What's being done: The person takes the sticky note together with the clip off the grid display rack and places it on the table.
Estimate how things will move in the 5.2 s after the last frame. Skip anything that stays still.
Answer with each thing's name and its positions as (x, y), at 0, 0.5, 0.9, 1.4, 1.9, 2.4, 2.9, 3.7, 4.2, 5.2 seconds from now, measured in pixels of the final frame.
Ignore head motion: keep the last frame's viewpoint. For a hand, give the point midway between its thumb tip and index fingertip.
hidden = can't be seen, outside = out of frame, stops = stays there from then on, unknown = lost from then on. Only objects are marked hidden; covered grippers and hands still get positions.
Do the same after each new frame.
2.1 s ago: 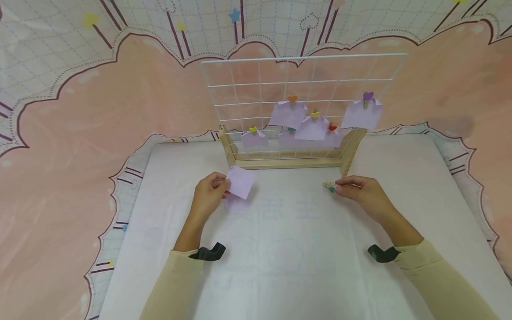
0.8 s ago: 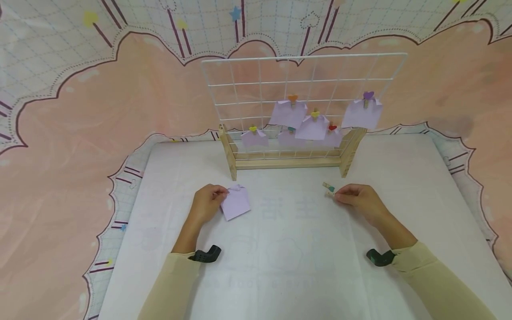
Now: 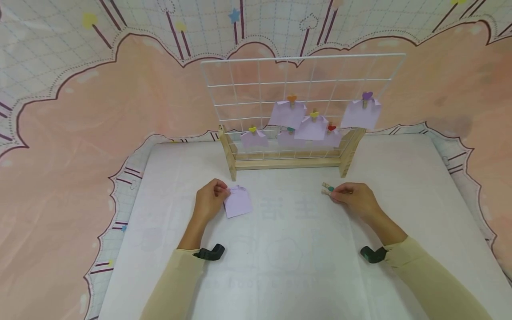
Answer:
left hand: (222, 189) (223, 190) (222, 189) (221, 188) (222, 185) (229, 178) (243, 166) (258, 136) (263, 122) (269, 120)
right hand: (326, 194) (326, 193) (326, 193) (329, 191) (331, 180) (327, 171) (321, 156) (314, 131) (307, 120) (286, 92)

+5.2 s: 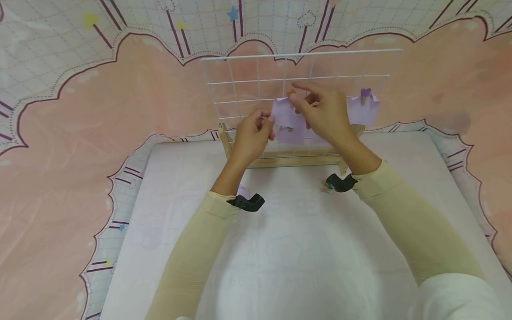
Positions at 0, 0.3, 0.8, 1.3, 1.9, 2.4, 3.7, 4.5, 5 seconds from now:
lilac sticky note: (286, 112) (285, 112) (286, 112) (284, 112) (284, 115) (285, 123) (287, 140) (283, 145) (275, 151)
wooden clip with orange heart: (290, 94) (290, 95) (290, 100) (289, 102) (290, 103) (291, 112) (300, 129) (309, 131) (313, 136)
left hand: (269, 118) (269, 118) (269, 117) (268, 118) (265, 118) (265, 123) (266, 139) (262, 147) (255, 154)
right hand: (285, 90) (282, 89) (281, 93) (282, 96) (285, 94) (287, 104) (296, 123) (307, 125) (312, 131)

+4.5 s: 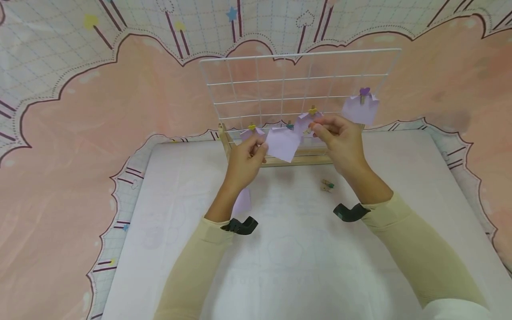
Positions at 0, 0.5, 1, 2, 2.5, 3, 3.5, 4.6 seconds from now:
lilac sticky note: (282, 144) (275, 150) (262, 156) (243, 167) (242, 181) (244, 189) (245, 198) (238, 205)
wooden clip with orange heart: (309, 130) (313, 135) (313, 142) (321, 164) (327, 177) (327, 184) (327, 190) (328, 197)
left hand: (261, 146) (255, 154) (245, 163) (233, 166) (228, 172) (228, 180) (226, 190) (222, 196)
right hand: (307, 125) (311, 130) (312, 141) (319, 162) (323, 176) (324, 183) (327, 191) (327, 197)

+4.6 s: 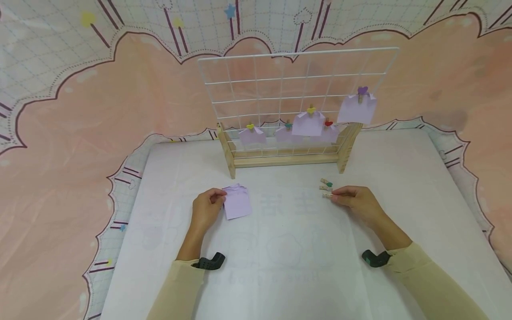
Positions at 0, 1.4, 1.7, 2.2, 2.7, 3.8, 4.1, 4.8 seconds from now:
left hand: (220, 195) (219, 197) (219, 197) (219, 197) (219, 197) (216, 196) (216, 191) (232, 174)
right hand: (326, 196) (326, 194) (326, 194) (326, 194) (326, 193) (331, 186) (334, 180) (344, 158)

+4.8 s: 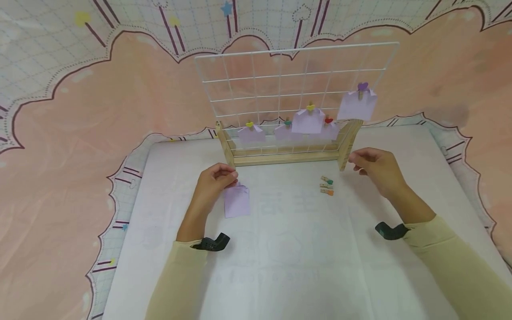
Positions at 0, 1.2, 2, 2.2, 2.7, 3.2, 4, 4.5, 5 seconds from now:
lilac sticky note: (357, 106) (357, 106) (357, 106) (357, 106) (357, 106) (356, 106) (357, 104) (358, 114) (344, 115)
wooden clip with purple heart: (362, 90) (362, 90) (362, 90) (362, 90) (362, 88) (362, 86) (362, 89) (368, 90) (375, 91)
left hand: (231, 173) (274, 142) (313, 122) (320, 119) (338, 109) (341, 106) (340, 106) (336, 115) (320, 117)
right hand: (344, 155) (355, 120) (359, 96) (360, 88) (356, 83) (354, 84) (355, 85) (366, 76) (375, 84)

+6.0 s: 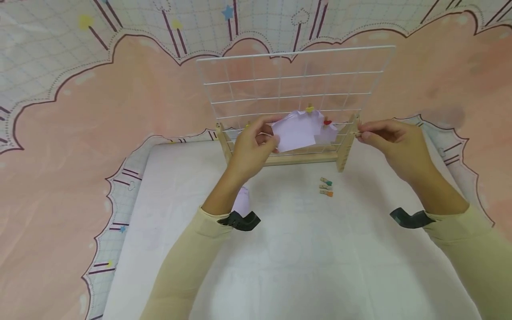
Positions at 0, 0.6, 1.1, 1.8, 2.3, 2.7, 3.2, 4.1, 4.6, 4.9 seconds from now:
lilac sticky note: (294, 132) (276, 151) (271, 157) (262, 165) (254, 173) (249, 183) (244, 192) (239, 204) (238, 209) (239, 209)
wooden clip with purple heart: (355, 133) (349, 150) (345, 159) (341, 167) (338, 175) (337, 179) (334, 185) (329, 193) stops
left hand: (275, 128) (261, 138) (253, 145) (241, 155) (235, 162) (231, 172) (225, 180) (219, 195) (220, 200) (220, 201)
right hand: (355, 134) (348, 149) (343, 157) (340, 167) (337, 175) (337, 180) (334, 185) (330, 194) (326, 195) (325, 196)

